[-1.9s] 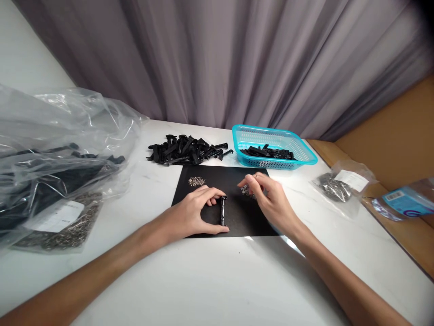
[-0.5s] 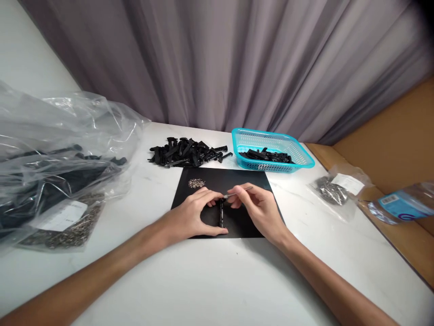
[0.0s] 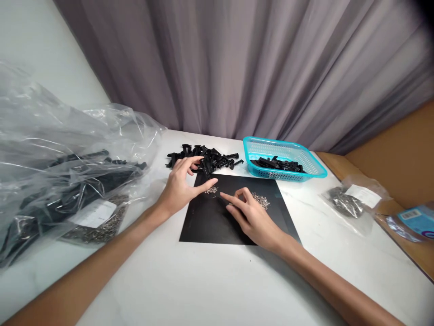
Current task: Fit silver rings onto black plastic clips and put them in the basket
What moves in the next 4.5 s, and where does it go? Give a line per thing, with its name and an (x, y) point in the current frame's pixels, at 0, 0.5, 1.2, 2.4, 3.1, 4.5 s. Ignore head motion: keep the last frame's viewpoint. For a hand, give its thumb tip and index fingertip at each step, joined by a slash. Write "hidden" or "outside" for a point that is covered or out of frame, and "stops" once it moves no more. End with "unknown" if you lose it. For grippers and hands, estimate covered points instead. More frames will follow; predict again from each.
black plastic clip: (205, 170) (208, 176) (225, 198) (232, 206) stops
left hand: (213, 179)/(204, 158) (215, 185)/(208, 164) (230, 213)/(231, 184) (232, 218)/(239, 188) stops
right hand: (231, 207)/(220, 194) (220, 213)/(214, 200) (241, 211)/(242, 214) (237, 223)/(233, 222) stops

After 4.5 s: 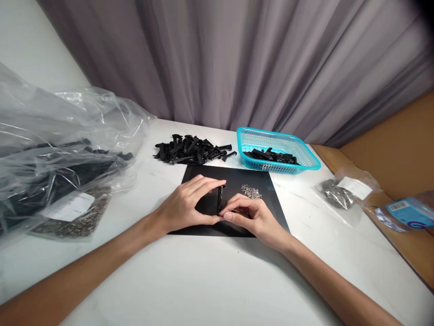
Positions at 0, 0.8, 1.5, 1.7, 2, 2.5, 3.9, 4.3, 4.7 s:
left hand: (220, 212)/(227, 184) (220, 210)/(228, 184) (222, 212)/(226, 190) (222, 213)/(225, 189) (224, 220)/(221, 188) (223, 220)/(221, 191) (222, 219)/(220, 194) (225, 221)/(223, 192) (223, 210)/(226, 184)
right hand: (224, 216)/(221, 217) (224, 211)/(221, 217) (218, 217)/(224, 221) (221, 216)/(224, 218) (243, 193)/(232, 199) (236, 203)/(231, 210) (233, 207)/(227, 216) (239, 202)/(235, 212) (236, 209)/(227, 215)

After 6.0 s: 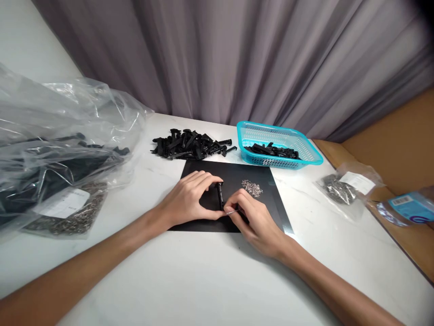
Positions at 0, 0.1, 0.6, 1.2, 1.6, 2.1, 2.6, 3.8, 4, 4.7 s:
left hand: (223, 207)/(222, 185) (223, 209)/(221, 186) (224, 207)/(226, 181) (223, 210)/(230, 179) (222, 208)/(229, 181) (221, 209)/(228, 181) (224, 211)/(228, 181) (223, 210)/(230, 188) (224, 211)/(231, 188) (225, 221)/(225, 189)
right hand: (231, 210)/(228, 214) (232, 208)/(230, 212) (232, 206)/(229, 209) (231, 208)/(227, 211) (229, 212)/(224, 215) (226, 212)/(224, 215) (230, 205)/(229, 210) (224, 217)/(227, 219) (222, 217)/(229, 221) (244, 193)/(247, 206)

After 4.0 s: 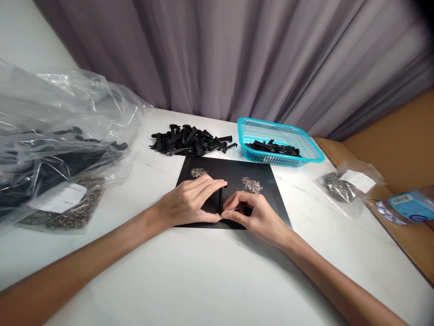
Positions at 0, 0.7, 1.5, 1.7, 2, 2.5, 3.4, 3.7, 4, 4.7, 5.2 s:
black plastic clip: (221, 200) (222, 198) (217, 190) (218, 191) (217, 195) stops
thin metal tool: hidden hidden (241, 198) (238, 198) (235, 204) (234, 205) (238, 211) (239, 213) (240, 215) (247, 204) (242, 203)
left hand: (223, 207)/(231, 185) (225, 217)/(225, 186) (220, 206)/(225, 177) (222, 207)/(224, 179) (221, 209)/(223, 184) (219, 209)/(222, 185) (224, 215)/(225, 180) (222, 211)/(229, 181) (224, 213)/(229, 182) (226, 216)/(227, 181) (223, 219)/(226, 184)
right hand: (222, 214)/(228, 217) (244, 190)/(247, 203) (240, 195)/(237, 200) (239, 195)/(235, 200) (234, 200)/(230, 205) (232, 201)/(228, 207) (254, 187)/(241, 204) (227, 220)/(222, 213) (226, 224)/(225, 216) (243, 202)/(234, 211) (233, 205)/(227, 210)

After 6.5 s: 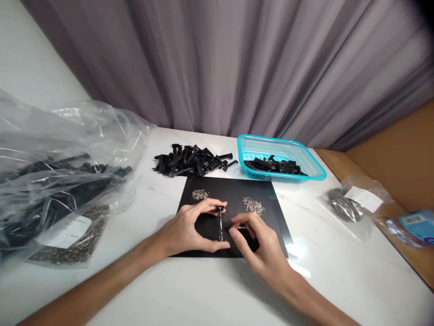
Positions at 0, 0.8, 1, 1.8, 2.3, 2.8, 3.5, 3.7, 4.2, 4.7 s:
black plastic clip: (220, 223) (286, 161) (282, 160) hidden hidden hidden hidden hidden hidden hidden
black plastic clip: (231, 164) (231, 164) (231, 164) (231, 164) (227, 166) (200, 206) (177, 186) (176, 183) (181, 182) (186, 183)
thin metal tool: (243, 227) hidden hidden (225, 184) (223, 199) (220, 224) (212, 211) (210, 208) (207, 202) (211, 190)
left hand: (225, 248)/(225, 205) (213, 203)/(217, 190) (213, 208)/(217, 203) (208, 198)/(211, 197) (201, 198)/(206, 198) (210, 195)/(212, 185) (178, 167)/(191, 167) (176, 166)/(187, 168) (194, 183)/(196, 184) (190, 186)/(195, 177)
right hand: (235, 231)/(233, 227) (277, 169)/(273, 164) (276, 164)/(273, 162) (231, 184)/(221, 178) (225, 168)/(226, 166) (211, 214)/(210, 216) (208, 200)/(206, 201) (205, 204)/(199, 196) (204, 199)/(200, 202) (205, 191)/(205, 194)

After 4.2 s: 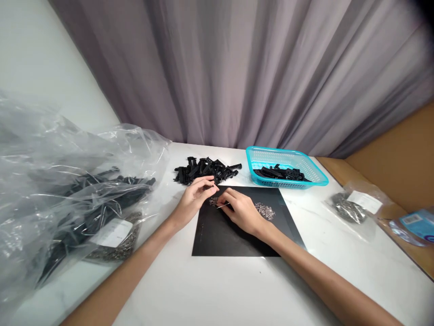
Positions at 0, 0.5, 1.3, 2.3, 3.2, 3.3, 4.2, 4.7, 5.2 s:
black plastic clip: (207, 187) (217, 186) (242, 212) (238, 218) (235, 209) (235, 209) (226, 205) (223, 203) (226, 200)
thin metal tool: (224, 206) (229, 194) (261, 219) (258, 220) (254, 219) (253, 220) (250, 226) stops
left hand: (216, 187)/(217, 189) (215, 190)/(218, 182) (239, 226)/(240, 196) (233, 230)/(244, 204) (240, 224)/(234, 197) (239, 224)/(234, 197) (221, 213)/(229, 188) (221, 209)/(227, 185) (223, 210)/(229, 186)
right hand: (222, 203)/(219, 205) (224, 195)/(224, 197) (250, 218)/(246, 217) (247, 219)/(245, 221) (244, 219)/(242, 222) (245, 219)/(241, 222) (246, 223)/(242, 224) (246, 225)/(240, 227) (246, 226)/(240, 229)

